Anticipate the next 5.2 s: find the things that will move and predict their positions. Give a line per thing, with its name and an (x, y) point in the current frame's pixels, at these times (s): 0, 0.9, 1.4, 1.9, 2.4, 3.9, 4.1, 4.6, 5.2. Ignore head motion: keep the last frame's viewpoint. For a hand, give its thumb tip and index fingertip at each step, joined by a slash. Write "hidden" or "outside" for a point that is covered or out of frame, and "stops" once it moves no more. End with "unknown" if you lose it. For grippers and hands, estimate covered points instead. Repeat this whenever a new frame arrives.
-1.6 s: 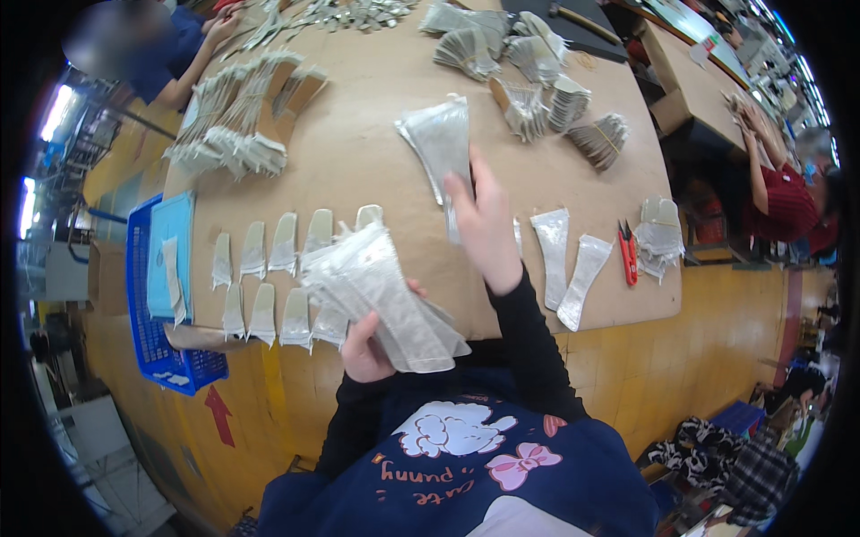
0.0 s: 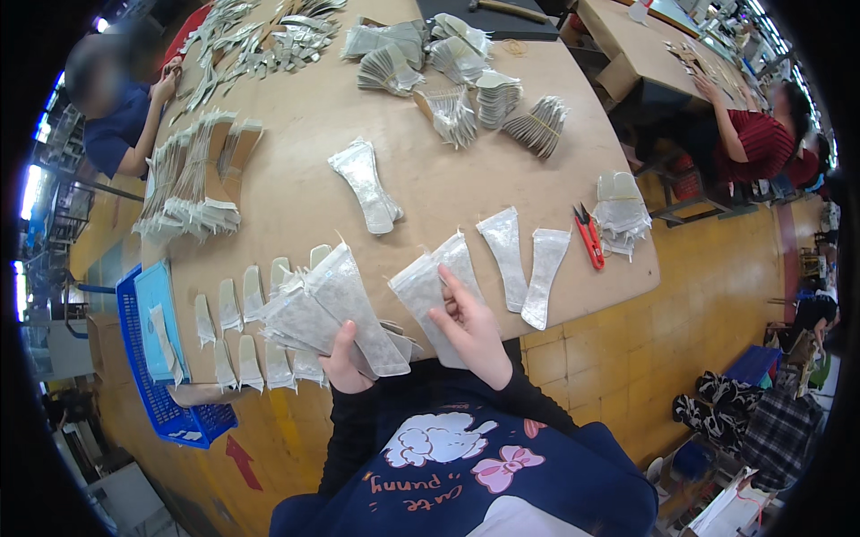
bunch of silver fabric pieces: (329, 311) (367, 316) (377, 317) (334, 305) (323, 322) (365, 315) (365, 305) (350, 308) (327, 320)
flared silver fabric piece: (450, 285) (443, 254) (443, 254) (443, 254) (443, 254) (462, 274) (460, 288) (410, 295) (428, 200)
few silver fabric pieces: hidden (433, 309) (437, 313) (419, 308) (416, 160) hidden hidden hidden hidden
left hand: (350, 326)/(335, 302) (388, 340)/(395, 314) (412, 329)/(409, 306) (372, 310)/(366, 291) (341, 326)/(336, 298) (373, 331)/(366, 302) (396, 322)/(381, 299) (400, 317)/(382, 298) (292, 334)/(323, 285)
right hand: (432, 314)/(440, 271) (425, 341)/(422, 316) (428, 351)/(422, 332) (416, 351)/(423, 323) (433, 175)/(436, 137) (455, 293)/(477, 237) (438, 325)/(442, 289) (418, 301)/(417, 272) (443, 234)/(450, 190)

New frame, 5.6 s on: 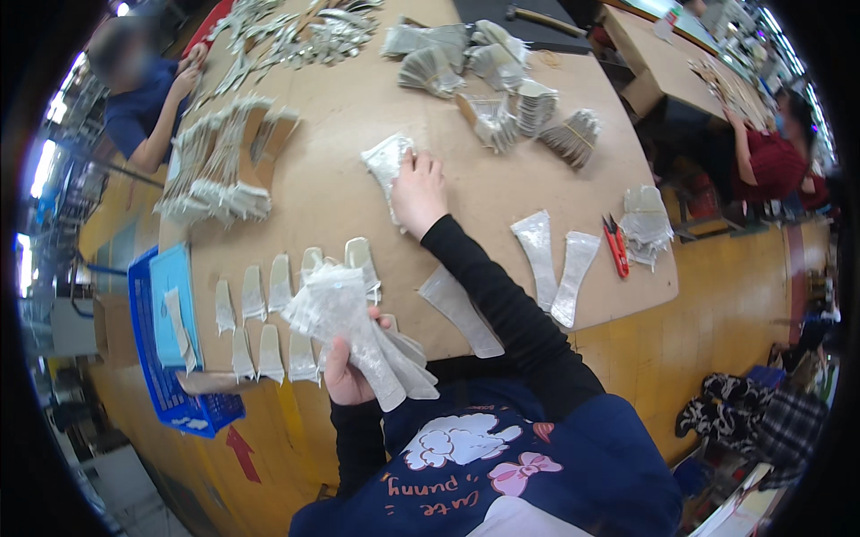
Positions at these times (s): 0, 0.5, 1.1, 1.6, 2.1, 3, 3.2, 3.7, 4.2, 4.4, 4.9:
bunch of silver fabric pieces: (349, 322) (403, 307) (390, 311) (378, 310) (414, 313) (412, 303) (428, 310) (444, 302) (418, 300) (396, 314) (386, 324)
flared silver fabric piece: hidden (456, 303) (550, 288) (506, 290) (502, 259) stops
flared silver fabric piece: hidden hidden hidden hidden (456, 314) (520, 288) (541, 272) stops
few silver fabric pieces: hidden hidden hidden hidden hidden hidden (462, 325) (494, 323) (467, 343) (446, 350) (459, 340)
left hand: (330, 339)/(355, 302) (422, 328)/(408, 298) (403, 325)/(392, 289) (384, 325)/(375, 297) (439, 339)/(425, 307) (412, 329)/(407, 300) (439, 336)/(428, 304) (438, 331)/(442, 302) (432, 331)/(422, 303) (421, 339)/(411, 313) (427, 343)/(414, 321)
right hand: (395, 178)/(412, 145) (440, 332)/(444, 302) (528, 309)/(532, 294) (514, 304)/(518, 280) (458, 334)/(469, 320) (522, 305)/(532, 275) (488, 332)/(493, 311) (491, 323)/(494, 322) (473, 346)/(470, 335) (450, 351)/(449, 341) (459, 338)/(461, 334)

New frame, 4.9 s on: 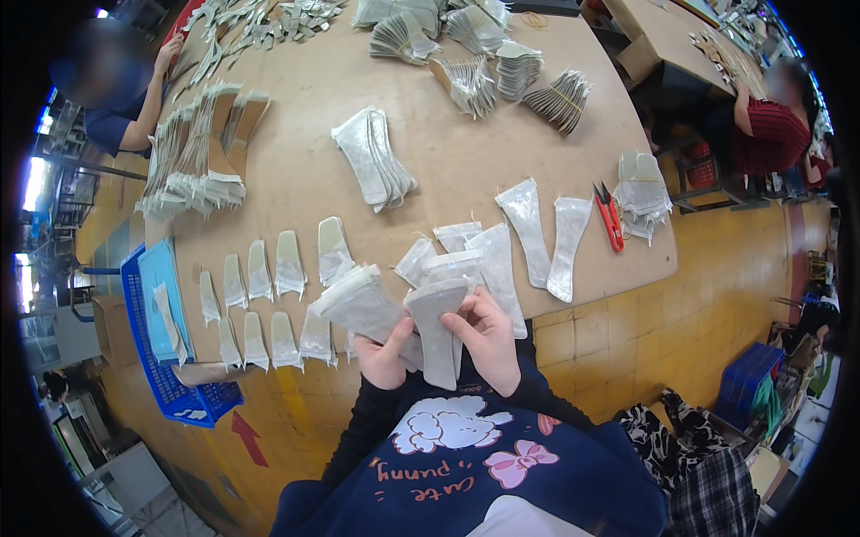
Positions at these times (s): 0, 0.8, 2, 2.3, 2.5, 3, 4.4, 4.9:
bunch of silver fabric pieces: (363, 306) (369, 300) (373, 295) (364, 287) (351, 288) (355, 297) (379, 286) (397, 272)
stack of silver fabric pieces: (374, 160) (374, 160) (374, 160) (374, 160) (374, 160) (371, 156) (452, 122) (452, 122)
flared silver fabric piece: (457, 238) (457, 238) (445, 247) (369, 164) (325, 137) hidden hidden hidden
few silver fabric pieces: (438, 322) (486, 271) (466, 240) (417, 150) (349, 130) hidden hidden hidden
few silver fabric pieces: hidden hidden hidden hidden hidden hidden (416, 293) (439, 280)
left hand: (406, 325)/(393, 302) (396, 316)/(375, 289) (396, 313)/(379, 286) (374, 305)/(362, 276) (362, 308)/(351, 280) (371, 315)/(356, 286) (398, 307)/(394, 279) (417, 291)/(409, 270)
right hand: (438, 319)/(440, 315) (491, 284)/(501, 250) (491, 275)/(489, 238) (431, 189)/(437, 133) (358, 154)/(365, 112) (391, 161)/(374, 113) (431, 285)/(434, 269) (442, 285)/(442, 261)

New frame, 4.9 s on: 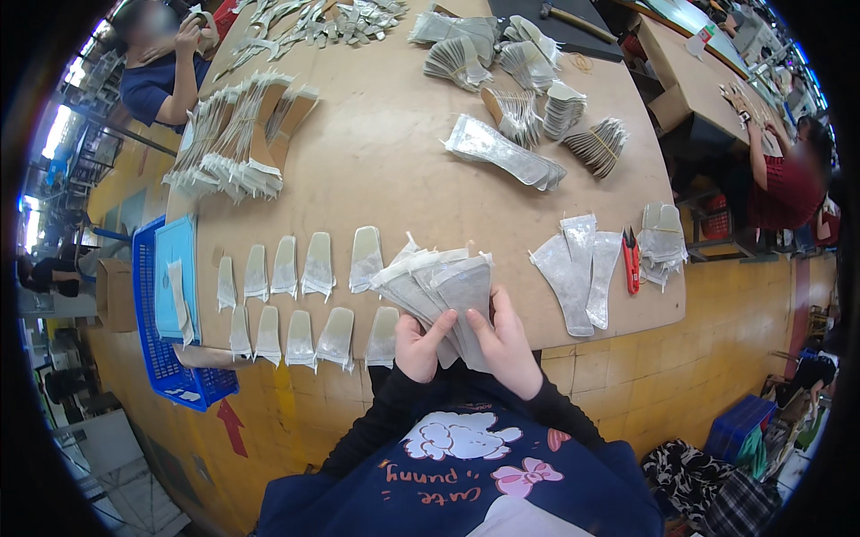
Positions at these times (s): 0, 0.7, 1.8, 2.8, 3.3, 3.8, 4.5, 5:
bunch of silver fabric pieces: (427, 289) (396, 297) (376, 293) (427, 295) (432, 299) (433, 300) (411, 308) (410, 292)
flared silver fabric piece: (603, 275) (603, 275) (603, 275) (603, 275) (606, 271) (566, 206) hidden hidden
few silver fabric pieces: (468, 302) (473, 138) hidden hidden hidden hidden hidden hidden
flared silver fabric piece: hidden hidden (639, 284) (623, 280) (603, 268) (563, 202) (477, 137) hidden
left hand: (445, 310)/(438, 288) (425, 312)/(428, 299) (358, 304)/(386, 278) (414, 304)/(425, 295) (416, 308)/(426, 294) (420, 308)/(430, 297) (403, 325)/(408, 302) (404, 305)/(409, 283)
right hand: (471, 307)/(472, 284) (502, 156)/(489, 126) (639, 288)/(639, 271) (627, 287)/(636, 275) (593, 287)/(622, 261) (568, 251)/(583, 210) (488, 150)/(495, 129) (564, 275)/(568, 257)

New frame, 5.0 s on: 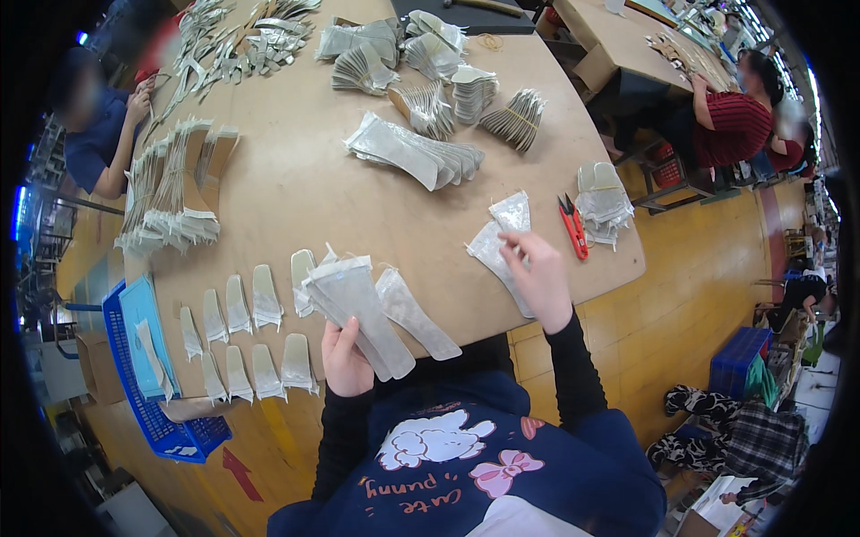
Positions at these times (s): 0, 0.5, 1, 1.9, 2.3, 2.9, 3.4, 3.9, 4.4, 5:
bunch of silver fabric pieces: (352, 306) (354, 302) (368, 305) (397, 316) hidden hidden hidden hidden hidden hidden
flared silver fabric piece: (512, 217) (512, 217) (512, 217) (512, 217) (522, 238) (543, 234) (474, 248) (464, 261) stops
flared silver fabric piece: (494, 258) (488, 260) (490, 255) (447, 295) (520, 230) (542, 234) (471, 249) hidden hidden hidden
flared silver fabric piece: hidden hidden hidden hidden (383, 308) (374, 317) (356, 318) (377, 317) (493, 253) (537, 234)
left hand: (348, 320)/(350, 297) (353, 316)/(352, 301) (381, 314)/(385, 296) (413, 338)/(406, 315) (390, 317)/(396, 293) (374, 321)/(383, 301) (356, 321)/(362, 302) (379, 323)/(387, 303) (396, 334)/(394, 305) (412, 332)/(407, 300)
right hand: (505, 256)/(505, 238) (490, 282)/(499, 244) (494, 277)/(493, 258) (446, 316)/(438, 304) (524, 252)/(544, 229) (543, 254)/(552, 233) (481, 278)/(488, 245) (447, 322)/(445, 296) (500, 276)/(497, 266) (555, 254)/(568, 226)

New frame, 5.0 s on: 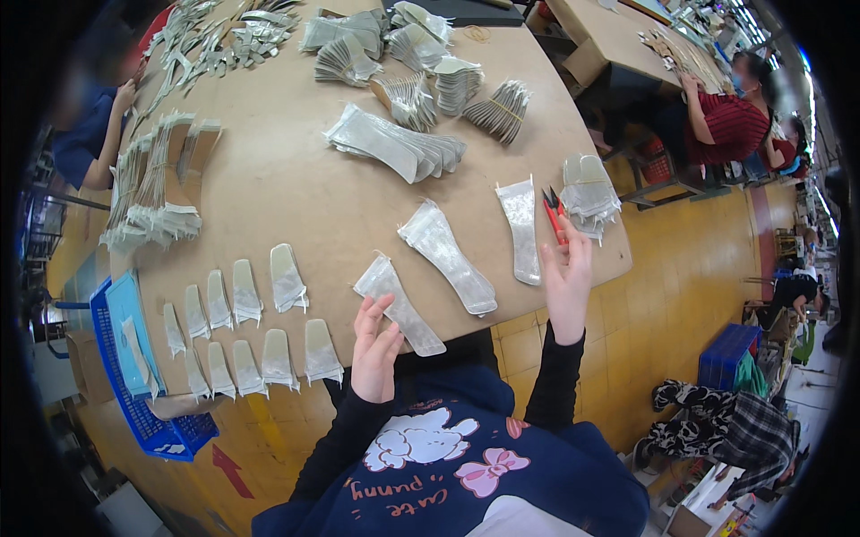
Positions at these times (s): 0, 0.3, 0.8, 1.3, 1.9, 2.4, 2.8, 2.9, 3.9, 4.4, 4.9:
flared silver fabric piece: (399, 306) (399, 306) (399, 306) (399, 306) (415, 298) (407, 300) (325, 286) (294, 287) (138, 360) stops
flared silver fabric piece: (521, 230) (521, 230) (521, 230) (521, 230) (519, 210) (520, 211) (521, 209) (520, 208) (239, 332) (153, 375) (143, 370)
left hand: (392, 327)/(387, 295) (402, 327)/(397, 296) (416, 326)/(401, 290) (421, 324)/(398, 294) (392, 317)/(386, 292) (405, 316)/(394, 291) (317, 322)/(324, 283) (283, 329)/(293, 286) (171, 361)/(162, 345) (169, 349)/(176, 335) (161, 344)/(150, 363)
right hand: (539, 248)/(552, 220) (469, 274)/(475, 242) (462, 277)/(468, 240) (522, 238)/(537, 206) (506, 232)/(523, 204) (516, 239)/(521, 223) (522, 231)/(534, 213) (522, 228)/(534, 209) (479, 196)/(496, 154) (296, 331)/(249, 309) (412, 244)/(387, 208)

